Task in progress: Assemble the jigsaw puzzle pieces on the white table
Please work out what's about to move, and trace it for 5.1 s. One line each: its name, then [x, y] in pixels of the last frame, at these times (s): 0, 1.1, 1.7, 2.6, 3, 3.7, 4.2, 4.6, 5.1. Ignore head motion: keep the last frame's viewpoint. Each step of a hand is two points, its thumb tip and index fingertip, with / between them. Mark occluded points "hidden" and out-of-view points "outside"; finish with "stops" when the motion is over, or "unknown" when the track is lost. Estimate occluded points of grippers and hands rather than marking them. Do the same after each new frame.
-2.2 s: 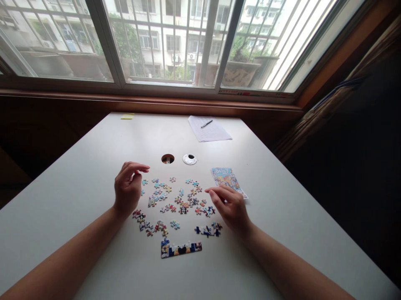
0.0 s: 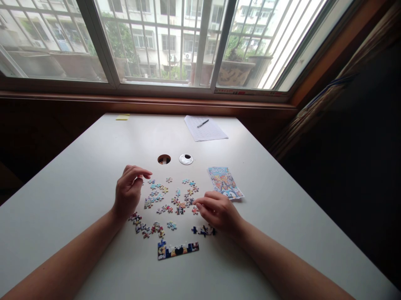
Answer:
left hand: [142, 176]/[152, 175] [143, 179]/[153, 178] [160, 194]/[169, 198] [166, 213]/[184, 214] [168, 212]/[183, 213] [169, 211]/[184, 213] [169, 212]/[185, 212] stops
right hand: [199, 205]/[195, 207] [199, 201]/[193, 198] [197, 203]/[195, 201] [199, 202]/[197, 203] [199, 204]/[196, 202] [196, 207]/[194, 204] [194, 204]/[194, 204] [193, 203]/[188, 203] [194, 205]/[189, 205]

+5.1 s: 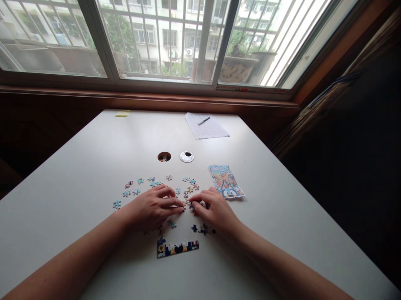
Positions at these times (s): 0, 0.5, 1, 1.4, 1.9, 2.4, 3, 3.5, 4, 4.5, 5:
right hand: [194, 203]/[189, 203] [195, 203]/[191, 205] [193, 209]/[190, 207] [193, 207]/[189, 205] [191, 210]/[187, 204] [190, 211]/[187, 206] [194, 208]/[187, 205] [195, 206]/[188, 202] [193, 207]/[189, 203] stops

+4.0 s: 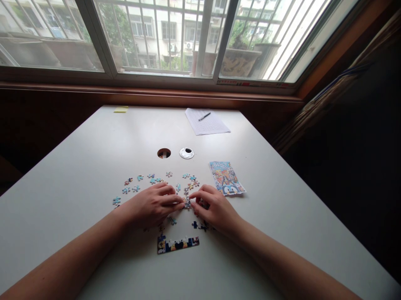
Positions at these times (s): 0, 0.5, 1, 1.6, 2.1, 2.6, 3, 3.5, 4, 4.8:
left hand: [174, 208]/[187, 207] [175, 209]/[188, 207] [175, 209]/[188, 207] [170, 202]/[184, 202] [167, 196]/[175, 197] [168, 197]/[174, 198] stops

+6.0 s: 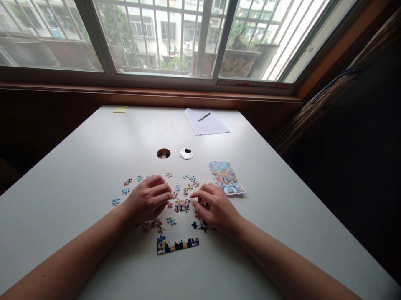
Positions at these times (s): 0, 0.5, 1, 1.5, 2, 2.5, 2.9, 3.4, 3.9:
left hand: [167, 198]/[172, 200] [168, 198]/[171, 200] [168, 198]/[170, 201] [168, 198]/[170, 201] [169, 201]/[180, 202] [168, 206]/[183, 207] [167, 202]/[182, 203] [168, 206]/[183, 207] [167, 208]/[183, 209]
right hand: [195, 202]/[191, 200] [195, 202]/[191, 200] [195, 202]/[191, 200] [195, 202]/[191, 200] [195, 203]/[190, 200] [191, 210]/[187, 201] stops

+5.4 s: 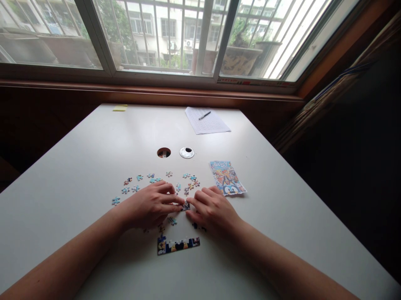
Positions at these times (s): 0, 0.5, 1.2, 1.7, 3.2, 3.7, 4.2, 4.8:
dark multicolored puzzle piece: [186, 206] [186, 206] [186, 206] [187, 205] [194, 201] stops
orange patterned puzzle piece: [196, 183] [196, 183] [196, 183] [196, 183] [197, 184] [195, 191] stops
right hand: [188, 210]/[189, 204] [188, 209]/[188, 202] [190, 210]/[188, 202] [192, 207]/[190, 202] [201, 192]/[198, 185] [200, 193]/[198, 190] [198, 193]/[196, 191] [196, 194]/[194, 189]

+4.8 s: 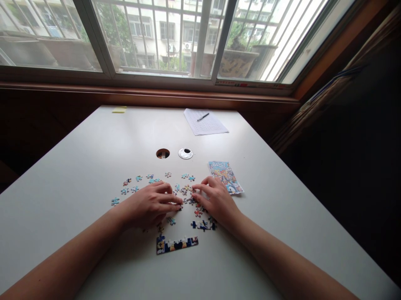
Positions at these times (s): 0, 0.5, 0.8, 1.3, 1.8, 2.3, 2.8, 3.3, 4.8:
orange patterned puzzle piece: [193, 192] [194, 192] [194, 192] [188, 201] [184, 206] stops
right hand: [195, 194]/[192, 189] [195, 193]/[194, 190] [196, 195]/[195, 191] [191, 200]/[191, 199] [186, 203]/[187, 203] [189, 210]/[185, 209] [188, 213]/[188, 212] [190, 211]/[190, 213] [195, 201]/[192, 198]

